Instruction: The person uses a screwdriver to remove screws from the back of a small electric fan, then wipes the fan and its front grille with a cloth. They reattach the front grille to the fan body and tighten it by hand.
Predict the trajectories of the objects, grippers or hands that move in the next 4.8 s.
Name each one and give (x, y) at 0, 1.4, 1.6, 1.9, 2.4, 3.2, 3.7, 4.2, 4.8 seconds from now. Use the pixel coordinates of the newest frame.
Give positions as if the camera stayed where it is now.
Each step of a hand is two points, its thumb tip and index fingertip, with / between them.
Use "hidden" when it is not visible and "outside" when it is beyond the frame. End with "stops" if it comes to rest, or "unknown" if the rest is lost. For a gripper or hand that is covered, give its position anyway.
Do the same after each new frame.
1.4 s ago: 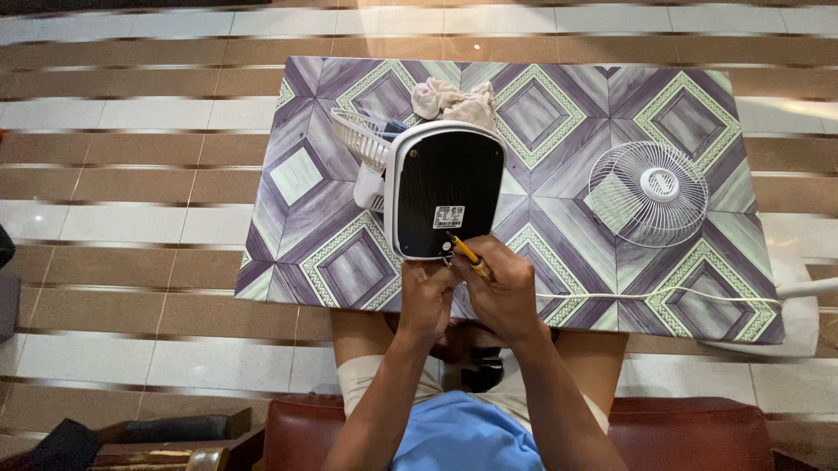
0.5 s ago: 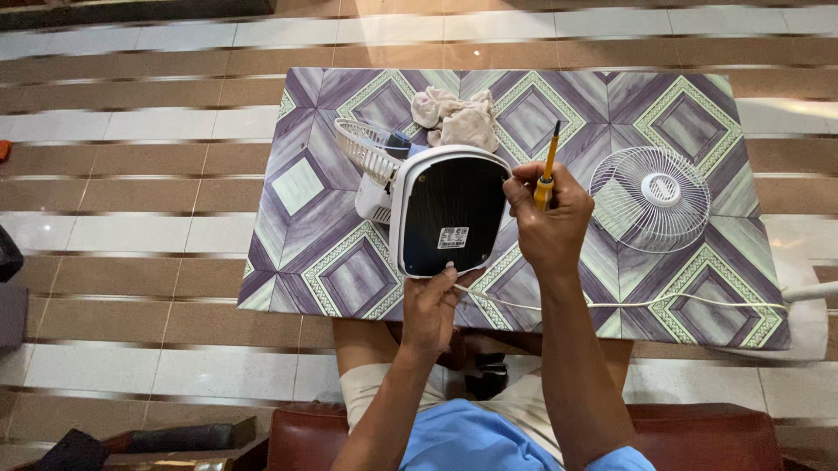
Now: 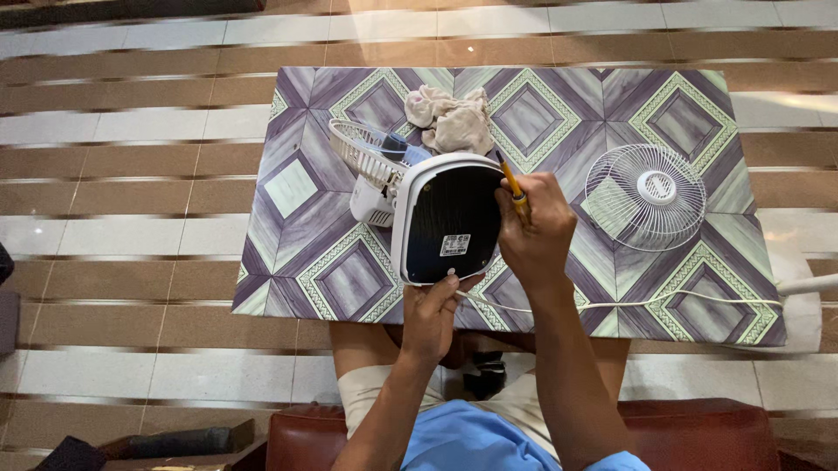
yellow screwdriver: (515, 191) (511, 202) (512, 204) (520, 205) (513, 219) (518, 200) (515, 192) (536, 186) (549, 242)
left hand: (454, 278)/(457, 248) (461, 279)/(464, 265) (463, 278)/(460, 252) (467, 277)/(463, 272) (461, 281)/(460, 259) (469, 279)/(466, 268) (469, 283)/(465, 256) (468, 282)/(463, 261) (457, 281)/(453, 262)
right hand: (494, 186)/(506, 180) (510, 190)/(515, 179) (505, 190)/(513, 183) (507, 187)/(520, 184) (509, 191)/(515, 185) (521, 207)/(523, 190) (513, 199)/(528, 204) (512, 194)/(518, 211) (539, 257)/(545, 223)

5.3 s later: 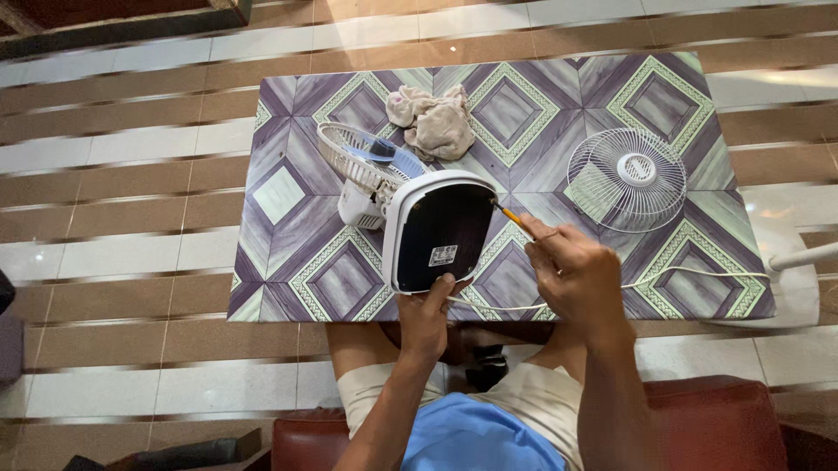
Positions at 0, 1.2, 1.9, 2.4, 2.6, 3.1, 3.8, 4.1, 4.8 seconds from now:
white desk fan with black base plate: (419, 217) (423, 222) (414, 209) (419, 202) stops
yellow screwdriver: (524, 225) (548, 237) (560, 239) (562, 234) (565, 237) (556, 234) stops
left hand: (450, 276)/(443, 260) (475, 284)/(460, 266) (504, 246)/(494, 203) (499, 247)/(497, 209) (497, 247)/(495, 207) (498, 250)/(496, 206) (498, 251)/(496, 207) (498, 251)/(496, 207) (500, 244)/(494, 202)
right hand: (526, 246)/(524, 216) (560, 237)/(574, 250) (566, 249)/(571, 239) (564, 240)/(576, 247) (560, 244)/(575, 234) (561, 234)/(560, 251) (560, 238)/(554, 246) (562, 234)/(559, 256) (550, 242)/(562, 243)

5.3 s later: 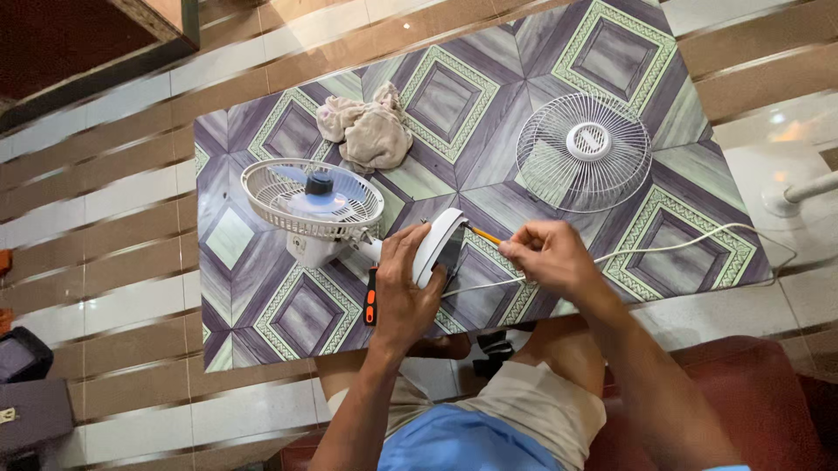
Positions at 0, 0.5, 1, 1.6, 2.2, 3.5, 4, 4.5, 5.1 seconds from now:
white desk fan with black base plate: (351, 228) (350, 228) (344, 231) (361, 239) (316, 246) (319, 246) (313, 244) (327, 239) (318, 243)
yellow screwdriver: (499, 242) (502, 239) (510, 245) (499, 219) (437, 224) (399, 268) (389, 274) (330, 327) (326, 318)
left hand: (438, 270)/(426, 225) (438, 267)/(425, 224) (438, 263)/(411, 219) (406, 289)/(383, 280) (332, 290)/(310, 278) (324, 303)/(305, 275) (327, 320)/(309, 281) (346, 321)/(322, 280) (346, 321)/(319, 277)
right hand: (503, 248)/(510, 257) (504, 252)/(514, 248) (508, 257)/(523, 248) (485, 227)/(503, 229) (434, 234)/(442, 230) (373, 286)/(372, 282) (362, 288)/(364, 282) (326, 330)/(314, 322) (322, 323)/(317, 303)

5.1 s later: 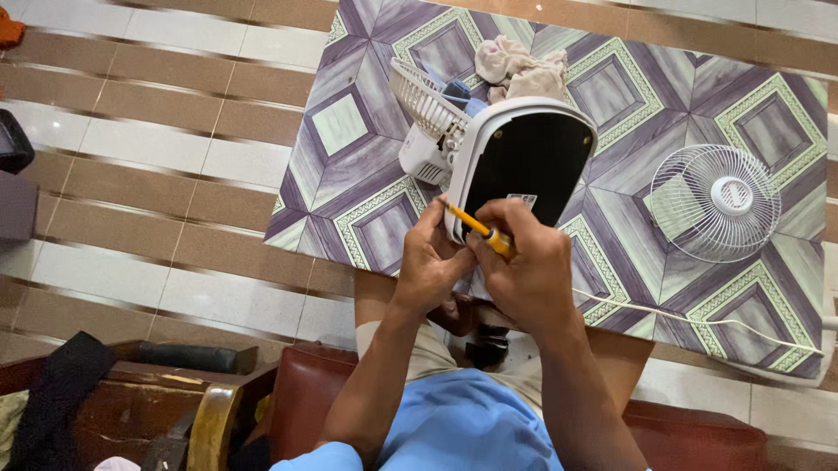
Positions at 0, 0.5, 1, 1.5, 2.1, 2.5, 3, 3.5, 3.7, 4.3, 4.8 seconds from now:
white desk fan with black base plate: (495, 157) (497, 162) (500, 159) (503, 158) (505, 156) (508, 158) (508, 161) (513, 167) stops
yellow screwdriver: (483, 232) (493, 237) (497, 234) (512, 231) (538, 232) (549, 293) (533, 285) (539, 280) (542, 282) (545, 283) (554, 290)
left hand: (485, 244)/(470, 190) (490, 244)/(472, 186) (488, 243)/(473, 185) (495, 241)/(472, 182) (495, 238)/(471, 182) (496, 239)/(474, 184) (500, 239)/(478, 187) (513, 246)/(491, 194) (513, 247)/(491, 195) (515, 248)/(493, 195) (521, 249)/(501, 199)
right hand: (473, 234)/(484, 213) (475, 237)/(489, 210) (479, 234)/(498, 216) (492, 234)/(504, 232) (516, 250)/(527, 225) (538, 310)/(541, 271) (525, 302)/(521, 268) (542, 302)/(545, 278) (555, 293)/(552, 280) (553, 298)/(571, 310) (549, 303)/(570, 292)

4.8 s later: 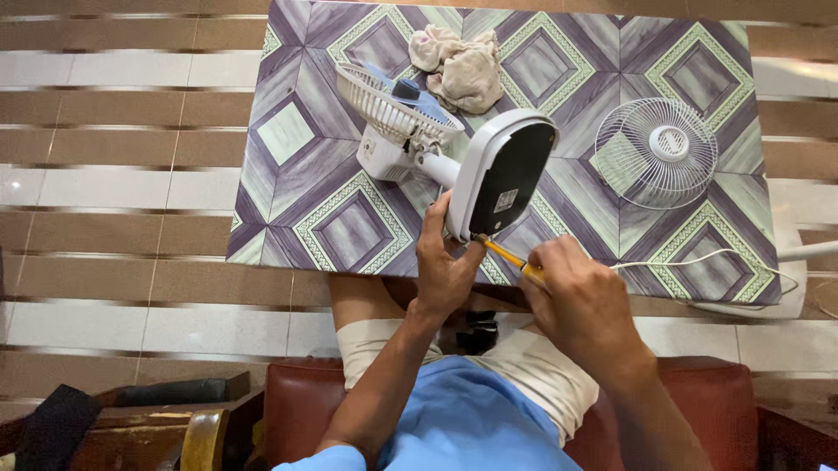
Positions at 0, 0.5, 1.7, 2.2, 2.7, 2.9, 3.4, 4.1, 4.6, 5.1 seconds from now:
white desk fan with black base plate: (465, 160) (463, 157) (462, 155) (457, 156) (461, 158) (461, 160) (460, 158) (462, 164) (447, 147) (442, 143)
yellow screwdriver: (522, 266) (514, 261) (495, 265) (504, 267) (505, 263) (493, 272) (504, 273) (502, 272) (579, 230) (502, 209)
left hand: (487, 233)/(459, 188) (482, 227)/(455, 184) (468, 229)/(442, 182) (467, 231)/(441, 184) (466, 237)/(444, 185) (467, 237)/(444, 186) (470, 236)/(446, 187) (469, 240)/(448, 193) (440, 223)/(411, 174) (424, 213)/(393, 169)
right hand: (519, 279)/(537, 266) (515, 274)/(528, 277) (496, 274)/(501, 289) (495, 280)/(515, 259) (513, 275)/(522, 275) (493, 276)/(482, 288) (496, 288)/(507, 277) (500, 282)/(498, 279) (567, 237)/(583, 231) (488, 215)/(503, 222)

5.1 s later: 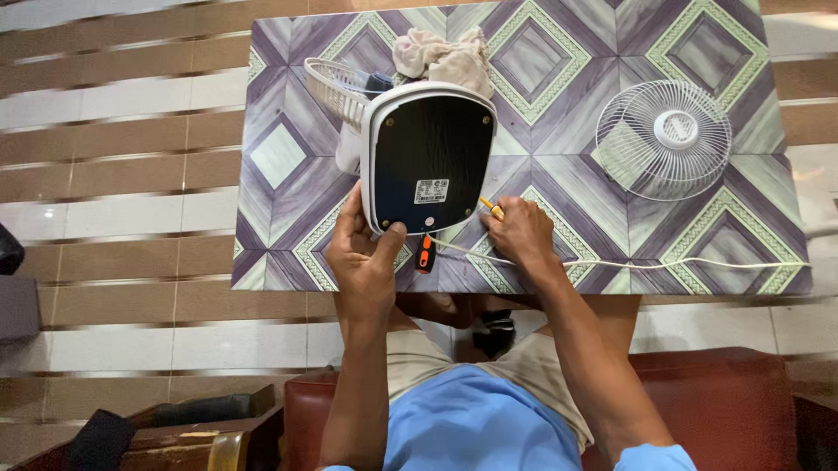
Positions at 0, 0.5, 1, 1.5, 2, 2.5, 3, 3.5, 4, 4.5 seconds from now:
white desk fan with black base plate: (415, 153) (406, 150) (393, 147) (400, 151) (401, 150) (404, 151) (413, 152) (415, 155) stops
yellow screwdriver: (495, 209) (529, 178) (514, 171) (537, 187) (445, 227) (438, 221) (453, 215) (460, 211) stops
left hand: (402, 226)/(368, 184) (383, 217)/(365, 188) (391, 214)/(370, 188) (397, 217)/(377, 188) (407, 233)/(379, 194) (420, 239)/(387, 195) (435, 233)/(402, 198) (443, 229)/(407, 204) stops
right hand: (481, 217)/(498, 223) (505, 193)/(503, 191) (487, 189)/(485, 185) (500, 208)/(500, 201) (433, 231)/(436, 225) (425, 229)/(434, 219) (437, 225)/(446, 217) (444, 229)/(454, 217) stops

